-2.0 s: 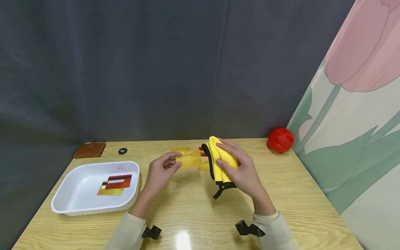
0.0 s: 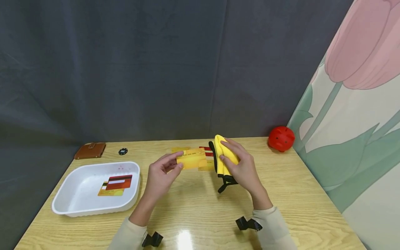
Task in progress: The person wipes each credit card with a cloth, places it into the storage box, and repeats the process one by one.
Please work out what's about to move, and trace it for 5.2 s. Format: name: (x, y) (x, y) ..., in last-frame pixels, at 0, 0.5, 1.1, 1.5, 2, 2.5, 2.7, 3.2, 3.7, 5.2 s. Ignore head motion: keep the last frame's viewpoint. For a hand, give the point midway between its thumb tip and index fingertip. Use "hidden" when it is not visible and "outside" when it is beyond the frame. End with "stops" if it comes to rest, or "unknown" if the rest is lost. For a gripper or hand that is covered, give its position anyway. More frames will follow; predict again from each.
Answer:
yellow cloth with black trim: (225, 160) (225, 160) (224, 160) (224, 160) (225, 159) (224, 159) (218, 162) (203, 168) (209, 164) (231, 155)
gold credit card: (191, 159) (194, 158) (191, 160) (185, 154) (191, 159) (189, 156) (190, 156) (186, 160) (191, 158) (122, 156)
left hand: (188, 159) (189, 163) (185, 161) (180, 159) (182, 156) (183, 157) (185, 157) (189, 159) (188, 159) (117, 157)
right hand: (225, 151) (225, 151) (225, 151) (225, 151) (225, 151) (225, 152) (219, 155) (202, 162) (208, 158) (233, 147)

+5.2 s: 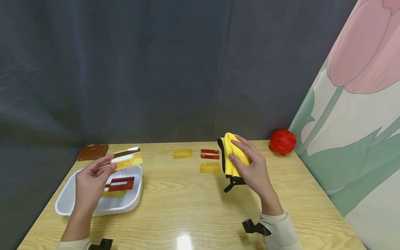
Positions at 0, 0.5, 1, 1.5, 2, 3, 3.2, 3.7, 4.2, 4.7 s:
gold credit card: (127, 158) (117, 173) (119, 181) stops
left hand: (120, 159) (111, 170) (114, 177) (117, 180) (113, 181) (161, 167) (188, 171) (206, 167) stops

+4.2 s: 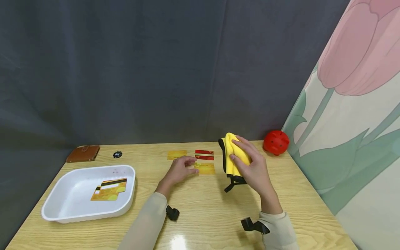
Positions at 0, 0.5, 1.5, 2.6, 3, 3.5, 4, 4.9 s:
yellow cloth with black trim: (234, 158) (233, 158) (235, 158) (236, 157) (233, 158) (227, 160) (210, 168) (200, 172)
gold credit card: (205, 169) (205, 169) (204, 168) (202, 166) (197, 164) (191, 162) (185, 159) (180, 162)
left hand: (203, 165) (202, 167) (202, 169) (201, 167) (194, 165) (187, 165) (183, 161) (187, 161)
right hand: (236, 149) (235, 150) (237, 149) (237, 150) (235, 150) (228, 153) (210, 161) (200, 166)

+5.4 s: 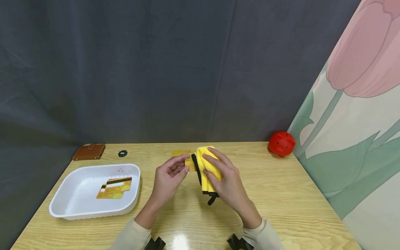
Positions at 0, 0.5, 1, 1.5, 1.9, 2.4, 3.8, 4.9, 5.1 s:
yellow cloth with black trim: (208, 171) (226, 161) (232, 160) (231, 161) (231, 161) (231, 161) (206, 173) (217, 167) (223, 163)
left hand: (193, 163) (187, 160) (184, 159) (186, 161) (189, 163) (184, 163) (191, 164) stops
right hand: (208, 164) (226, 154) (233, 151) (232, 152) (232, 152) (232, 152) (206, 166) (217, 160) (224, 156)

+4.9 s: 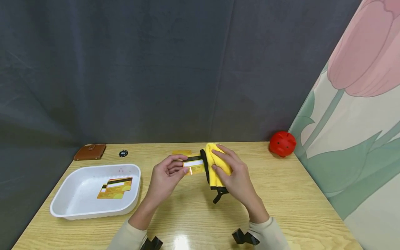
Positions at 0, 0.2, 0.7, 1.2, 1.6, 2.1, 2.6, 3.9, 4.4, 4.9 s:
yellow cloth with black trim: (217, 167) (223, 163) (233, 160) (236, 159) (234, 160) (232, 161) (232, 161) (231, 162) (235, 160) (238, 160)
gold credit card: (195, 165) (196, 163) (157, 157) (123, 171) (118, 178) (120, 183) (120, 182) (120, 185) stops
left hand: (193, 164) (190, 163) (151, 156) (116, 168) (115, 175) (118, 180) (119, 180) (114, 175) (150, 157) (183, 147)
right hand: (217, 160) (224, 156) (235, 151) (238, 150) (235, 151) (233, 152) (233, 153) (233, 153) (237, 151) (240, 151)

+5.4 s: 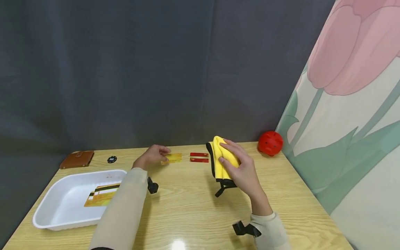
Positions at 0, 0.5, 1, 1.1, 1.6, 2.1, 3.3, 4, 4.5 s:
yellow cloth with black trim: (223, 161) (223, 161) (222, 162) (222, 162) (222, 162) (222, 162) (217, 163) (200, 171) (193, 173)
gold credit card: (173, 158) (173, 158) (173, 158) (173, 158) (173, 157) (174, 158) (178, 153) (178, 162) (174, 166)
left hand: (174, 156) (172, 157) (174, 160) (174, 161) (175, 159) (175, 160) (175, 152) (177, 163) (179, 165)
right hand: (224, 153) (223, 153) (222, 154) (222, 154) (223, 154) (223, 154) (219, 155) (202, 163) (193, 168)

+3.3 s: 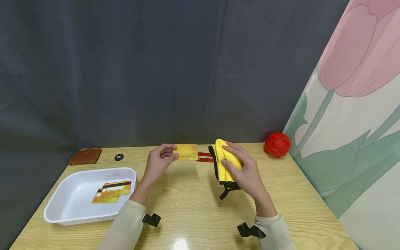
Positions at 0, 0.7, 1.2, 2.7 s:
yellow cloth with black trim: (225, 163) (209, 171) (201, 173) (228, 161)
gold credit card: (186, 152) (186, 161) (182, 165) (188, 158)
left hand: (182, 151) (185, 162) (187, 165) (181, 162)
right hand: (227, 156) (210, 163) (202, 168) (230, 152)

